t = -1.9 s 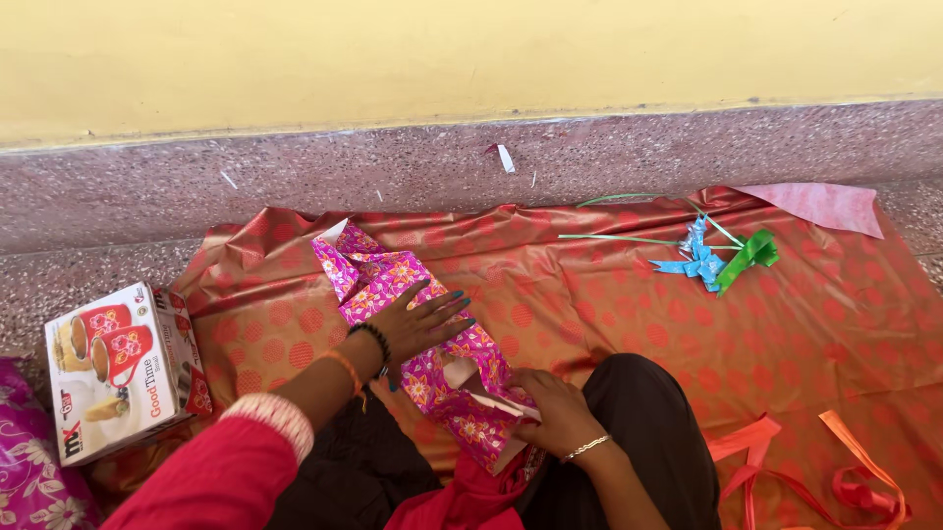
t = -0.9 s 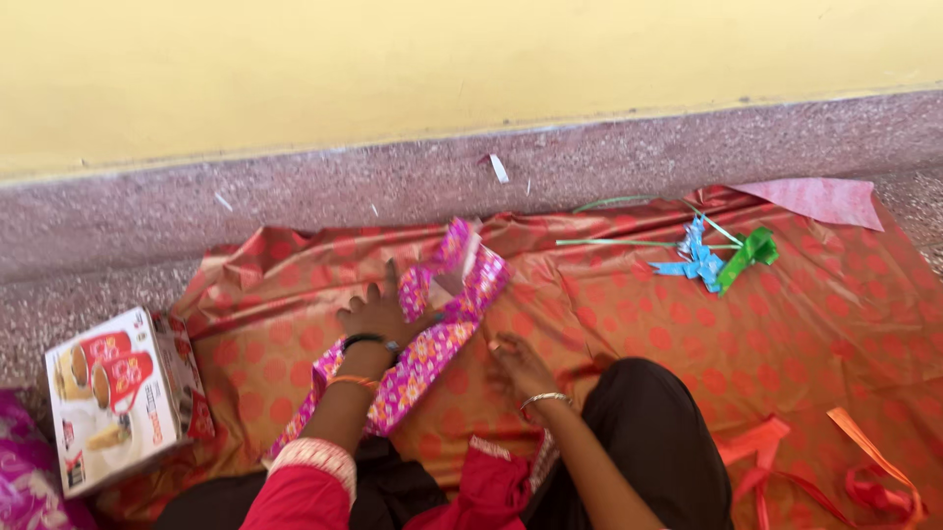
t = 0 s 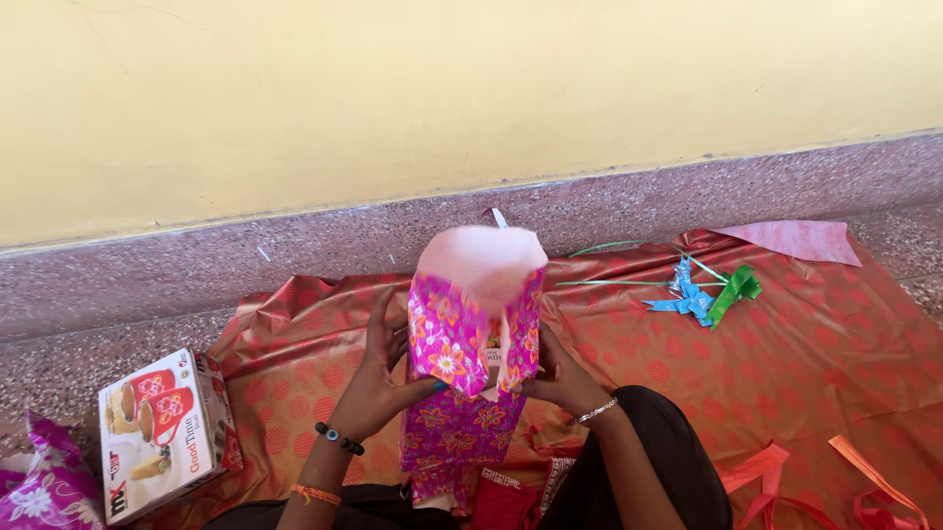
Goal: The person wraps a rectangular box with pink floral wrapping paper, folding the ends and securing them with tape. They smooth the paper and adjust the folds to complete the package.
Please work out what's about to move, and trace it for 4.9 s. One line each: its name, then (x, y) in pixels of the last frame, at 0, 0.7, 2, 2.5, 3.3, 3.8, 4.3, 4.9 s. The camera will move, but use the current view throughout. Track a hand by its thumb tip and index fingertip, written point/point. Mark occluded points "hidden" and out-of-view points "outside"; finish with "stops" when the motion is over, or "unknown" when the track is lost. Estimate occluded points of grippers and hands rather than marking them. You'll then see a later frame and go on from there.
box wrapped in pink floral paper: (469, 361) (442, 389) (428, 408) (424, 407) (425, 407) (423, 409) (420, 401) (414, 398)
left hand: (438, 386)/(387, 293) (419, 406)/(390, 342) (361, 392)/(368, 390) (360, 385)/(366, 385) (374, 399)/(376, 389) (366, 397)/(352, 378) (386, 434)/(344, 401) (365, 420)/(324, 380)
right hand: (517, 388)/(522, 322) (469, 377)/(480, 340) (462, 347)/(487, 301) (452, 390)/(460, 348) (455, 372)/(462, 368) (461, 379)/(497, 339) (460, 399)/(482, 366) (459, 398)/(482, 353)

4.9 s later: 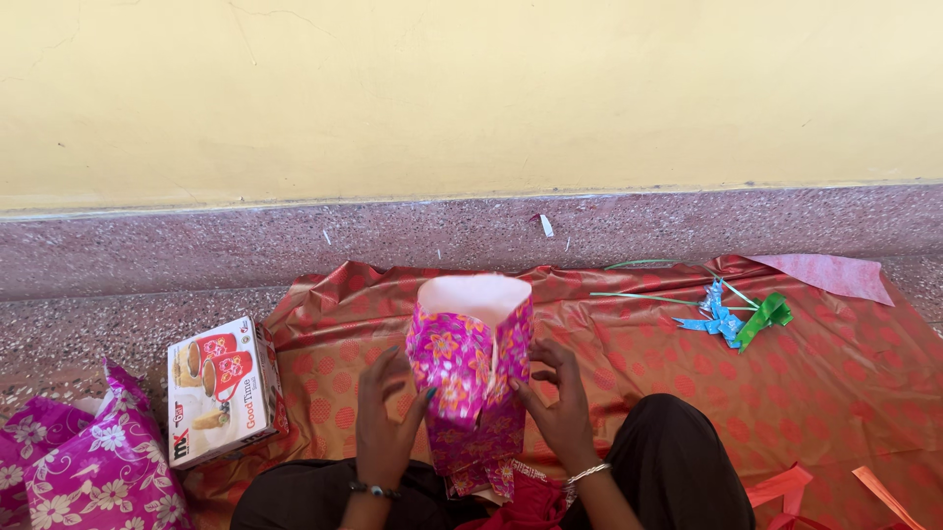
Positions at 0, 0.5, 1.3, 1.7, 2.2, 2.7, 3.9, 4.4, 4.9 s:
box wrapped in pink floral paper: (473, 377) (470, 374) (463, 378) (458, 382) (455, 386) (464, 389) (467, 391) (469, 387) (470, 384)
left hand: (427, 392)/(394, 351) (428, 338)/(431, 302) (412, 331)/(406, 308) (415, 330)/(410, 319) (407, 372)/(369, 298) (458, 397)/(416, 339) (457, 403)/(426, 342) (437, 396)/(419, 344) (440, 398)/(423, 349)
right hand: (515, 382)/(539, 343) (502, 345)/(508, 275) (499, 314)/(498, 289) (491, 320)/(474, 275) (447, 351)/(461, 342) (457, 361)/(463, 339) (424, 340)/(437, 327) (467, 293)/(462, 279) (488, 318)/(495, 306)

